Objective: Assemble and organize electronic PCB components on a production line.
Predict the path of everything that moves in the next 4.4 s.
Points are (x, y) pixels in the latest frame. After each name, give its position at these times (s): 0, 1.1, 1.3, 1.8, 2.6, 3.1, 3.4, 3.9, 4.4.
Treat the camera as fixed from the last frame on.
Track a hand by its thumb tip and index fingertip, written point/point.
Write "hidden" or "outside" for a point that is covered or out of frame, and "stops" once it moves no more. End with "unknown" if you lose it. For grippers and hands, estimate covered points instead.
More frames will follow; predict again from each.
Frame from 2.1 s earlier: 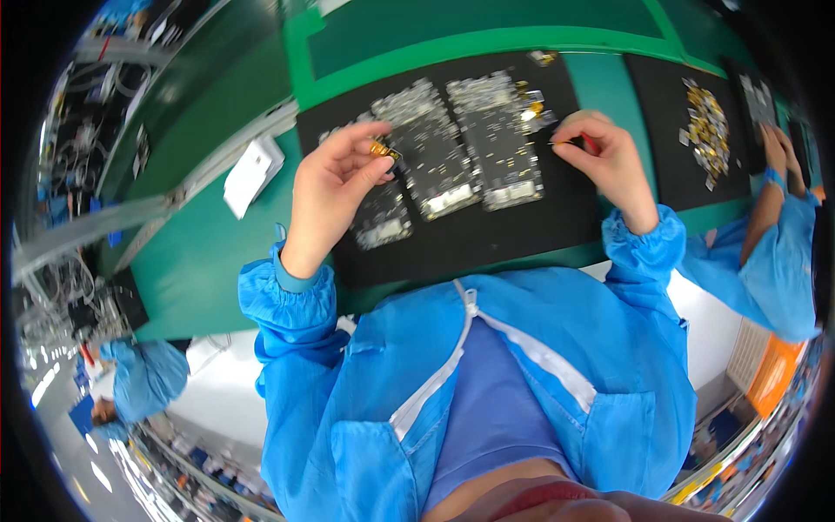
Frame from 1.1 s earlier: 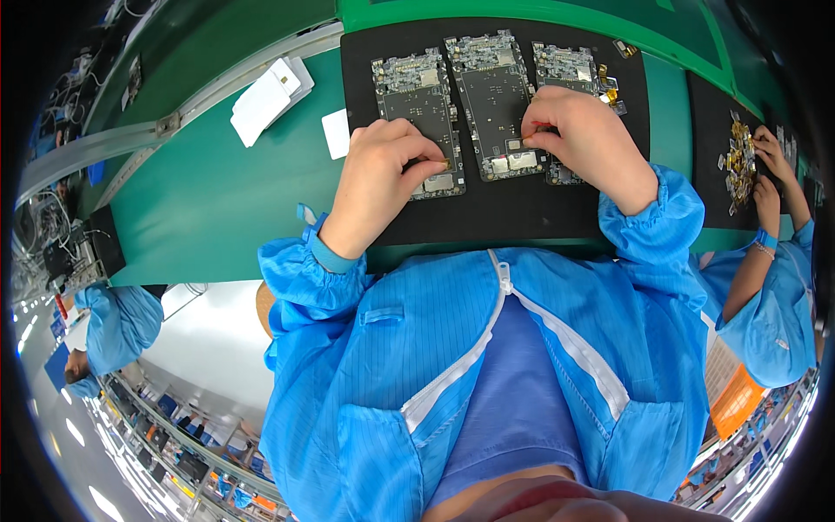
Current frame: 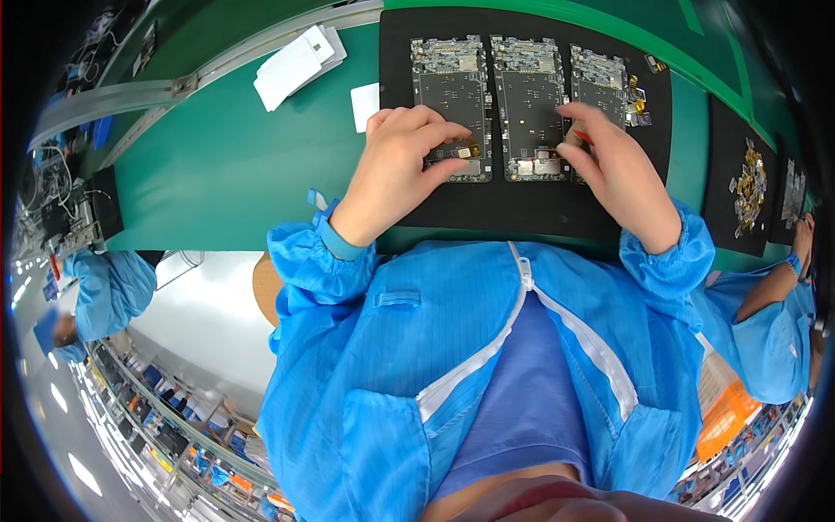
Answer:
thin red tool: (581, 136) (482, 136) (473, 135) (470, 141) (549, 141) (608, 102) (676, 73) (652, 130) (614, 143)
small component with gold ribbon: (655, 64) (655, 64) (655, 64) (655, 64) (655, 64) (655, 64) (642, 63) (628, 130) (604, 157)
left hand: (459, 166)/(461, 142) (453, 180)/(450, 147) (453, 188)/(452, 151) (453, 188)/(452, 151) (507, 198)/(514, 124) (508, 188)/(512, 118) (528, 165)/(531, 108) (578, 162)/(588, 128) (591, 156)/(597, 146)
right hand: (571, 151)/(567, 137) (505, 140)/(494, 130) (489, 133)/(488, 126) (481, 143)/(480, 131) (559, 138)/(563, 130) (623, 113)/(617, 103) (657, 65)/(662, 60) (627, 138)/(643, 135) (613, 148)/(616, 141)

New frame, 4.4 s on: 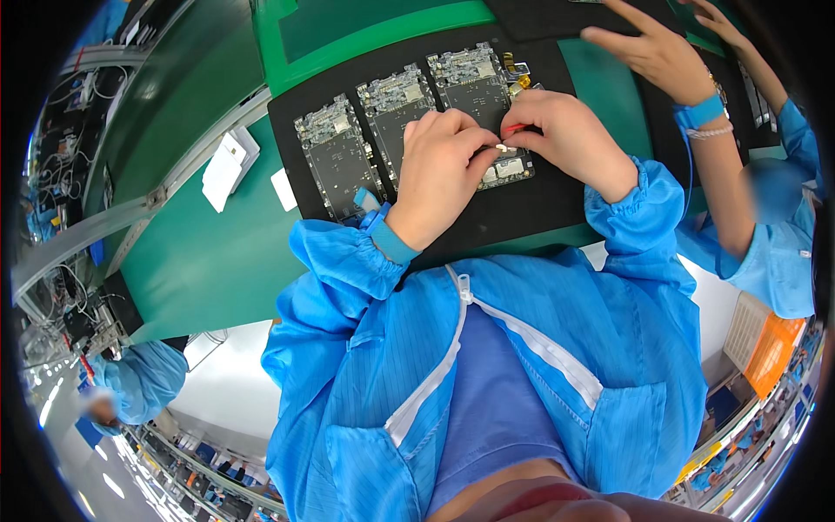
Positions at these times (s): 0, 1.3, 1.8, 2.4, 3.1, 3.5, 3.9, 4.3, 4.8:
thin red tool: (513, 129) (519, 144) (518, 146) (555, 103) (559, 131) (534, 137) (528, 141) (512, 144) (514, 159)
small metal cover with gold tape: hidden hidden hidden (529, 105) (525, 137) (509, 150) (506, 154) (500, 158) (501, 162)
left hand: (491, 153)/(493, 141) (501, 185)/(495, 156) (485, 192)/(485, 132) (487, 207)/(483, 131) (472, 191)/(472, 157) (475, 191)/(481, 160) (474, 191)/(478, 161) (484, 195)/(482, 147) (488, 191)/(482, 147)
right hand: (514, 134)/(514, 126) (521, 154)/(520, 142) (526, 140)/(529, 130) (530, 119)/(537, 89) (536, 137)/(532, 131) (520, 142)/(516, 136) (520, 141)/(514, 135) (511, 146)/(509, 138) (518, 158)/(515, 148)

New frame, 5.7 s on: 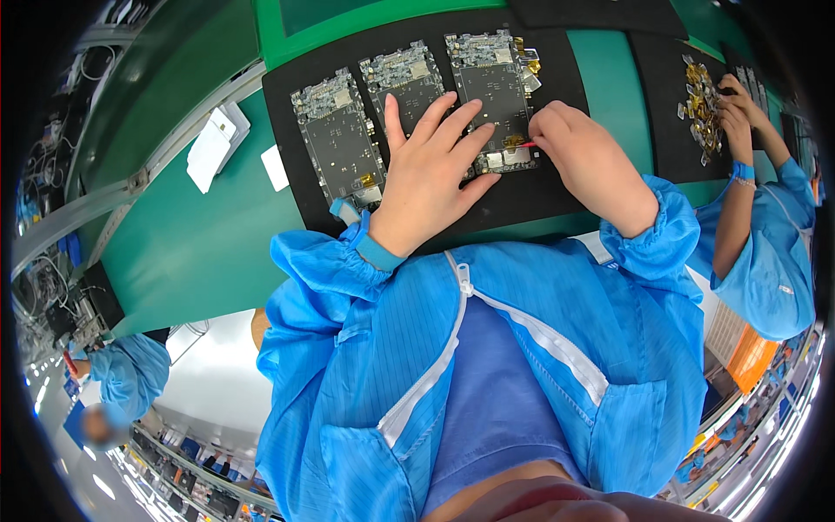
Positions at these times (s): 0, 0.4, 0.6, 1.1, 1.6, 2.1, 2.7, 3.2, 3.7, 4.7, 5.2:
thin red tool: (528, 144) (532, 132) (535, 125) (570, 63) (467, 141) (464, 130) (446, 142) (446, 154) (449, 152) (557, 47) (390, 163)
small metal cover with gold tape: hidden hidden hidden (537, 74) (439, 150) (437, 150) (431, 154) (432, 161) stops
small metal cover with gold tape: hidden hidden hidden hidden hidden hidden hidden hidden hidden (524, 58) (362, 182)
left hand: (487, 175)/(489, 131) (490, 174)/(488, 128) (489, 173)/(486, 127) (487, 180)/(485, 127) (435, 168)/(430, 163) (433, 192)/(421, 150) (428, 191)/(423, 150) (433, 189)/(426, 148) (434, 192)/(425, 149) (388, 188)/(372, 157) (372, 192)/(354, 165)
right hand: (542, 150)/(537, 127) (539, 161)/(530, 146) (539, 132)/(537, 109) (539, 65)/(546, 61) (445, 154)/(440, 141) (453, 142)/(450, 132) (446, 149)/(446, 139) (454, 158)/(448, 146) (476, 158)/(463, 143) (532, 45)/(535, 40) (378, 176)/(374, 165)

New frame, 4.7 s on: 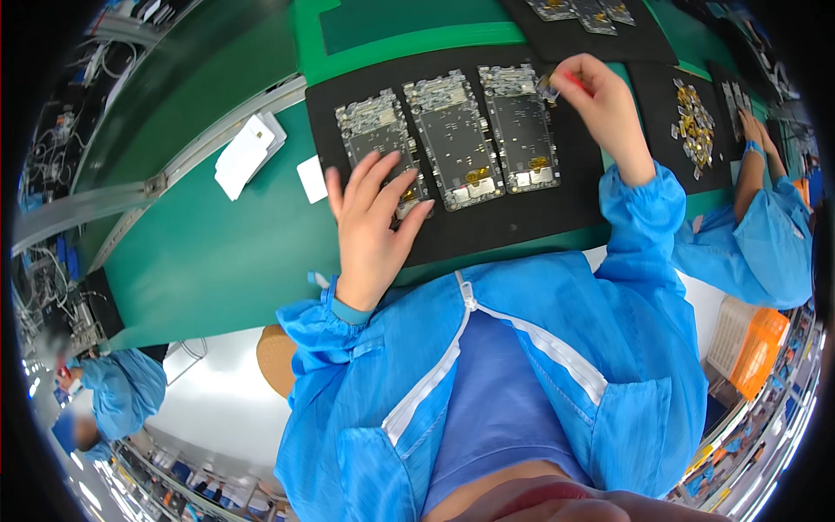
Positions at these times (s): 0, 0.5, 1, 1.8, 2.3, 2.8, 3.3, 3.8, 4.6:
thin red tool: (574, 81) (430, 180) (425, 176) (417, 186) (502, 133) (567, 99) hidden hidden (364, 102)
black circuit board: (380, 146) (380, 146) (380, 146) (380, 146) (380, 146) (380, 146) (380, 146) (380, 146) (383, 163)
white plastic card: hidden hidden hidden hidden hidden (243, 156) (243, 156) (244, 156) (217, 174)
small metal cover with gold tape: (548, 90) (405, 196) (402, 194) (398, 203) (405, 203) (404, 201) (404, 201) (404, 201) hidden
left hand: (425, 205)/(412, 174) (410, 207)/(394, 181) (409, 228)/(392, 194) (408, 226)/(391, 195) (409, 224)/(396, 193) (404, 234)/(383, 193) (329, 216)/(309, 192) (240, 164)/(230, 173) (212, 177)/(208, 182)
right hand: (553, 79)/(555, 74) (418, 192)/(414, 182) (412, 187)/(410, 179) (424, 196)/(415, 180) (433, 213)/(423, 200) (553, 103)/(556, 88) (661, 117)/(667, 120) (644, 100)/(631, 92) (371, 128)/(353, 97)

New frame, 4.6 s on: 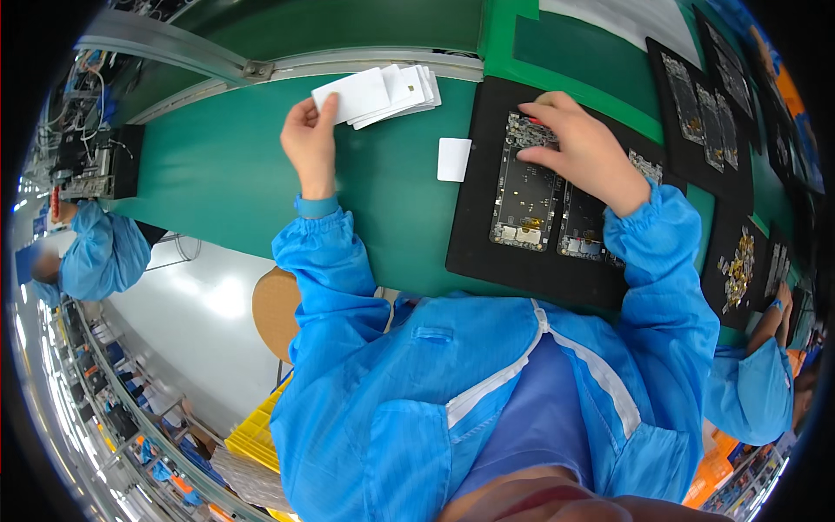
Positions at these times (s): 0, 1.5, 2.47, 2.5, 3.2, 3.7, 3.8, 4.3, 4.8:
thin red tool: (535, 121) (525, 125) (612, 143) (611, 143) (611, 144) (607, 135) (619, 138) (634, 155) (644, 170)
black circuit board: (584, 215) (584, 215) (596, 193) (596, 193) (599, 198) (598, 197) (601, 204) stops
black circuit board: (645, 172) (645, 172) (645, 172) (645, 172) (645, 172) (645, 172) (645, 172) (645, 172) (636, 215)
white plastic card: (351, 97) (480, 167) stops
white plastic card: (398, 89) (398, 89) (533, 166) (535, 169) (544, 182) (556, 173) stops
white plastic card: hidden (396, 96) (396, 96) (396, 96) (396, 96) (378, 93) (370, 95) (332, 89) (541, 148)
left hand: (332, 97)/(321, 98) (359, 99)/(322, 98) (526, 169)/(523, 139) (527, 169)/(524, 139) (541, 182)/(543, 154) (366, 92)/(323, 92) (362, 94)/(333, 97) (311, 94)/(307, 93) (510, 179)/(525, 182)
right hand: (529, 147)/(526, 111) (524, 151)/(517, 111) (592, 164)/(590, 124) (592, 164)/(590, 123) (594, 167)/(593, 125) (596, 158)/(599, 122) (607, 156)/(612, 125) (625, 166)/(626, 146) (629, 197)/(637, 152)

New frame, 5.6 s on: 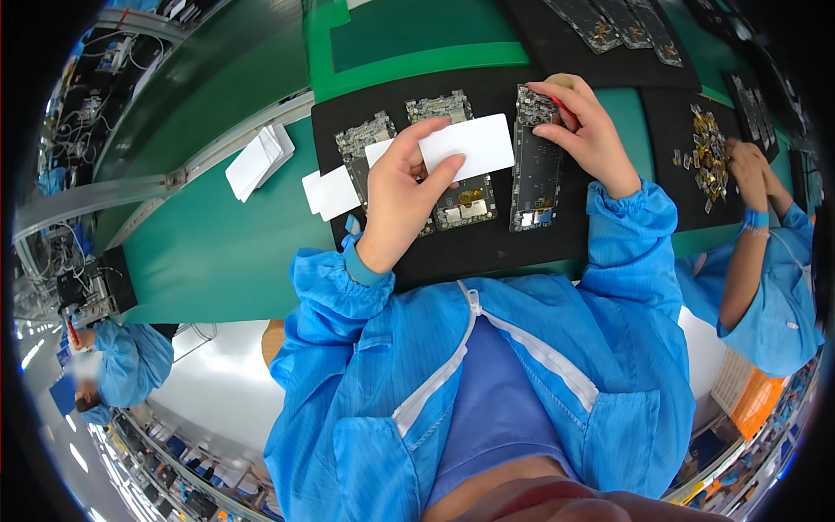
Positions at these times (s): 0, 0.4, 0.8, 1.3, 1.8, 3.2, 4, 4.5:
thin red tool: (557, 103) (541, 110) (542, 102) hidden hidden hidden hidden (392, 101)
black foam mat with circuit boards: (607, 33) (607, 33) (607, 33) (589, 30) (648, 44) (415, 180) stops
black circuit board: (583, 20) (583, 20) (583, 20) (567, 13) (622, 22) (356, 196) (390, 182) (389, 178)
white plastic card: (467, 147) (478, 167) (472, 152) hidden hidden hidden hidden hidden
white plastic card: (250, 166) (250, 166) (250, 166) (250, 166) (250, 166) (260, 160) (235, 161) (323, 192)
left hand: (461, 163)/(448, 122) (486, 177)/(477, 135) (415, 96)/(394, 67) (552, 73)/(525, 55) (603, 72)/(579, 35) (254, 166)/(242, 168) (232, 172)/(225, 174) (316, 202)/(297, 174)
right hand: (538, 131)/(530, 89) (529, 140)/(517, 95) (528, 126)/(526, 92) (678, 63)/(686, 69) (734, 104)/(741, 110) (437, 218)/(426, 210) (372, 155)/(351, 121) (400, 148)/(349, 109)

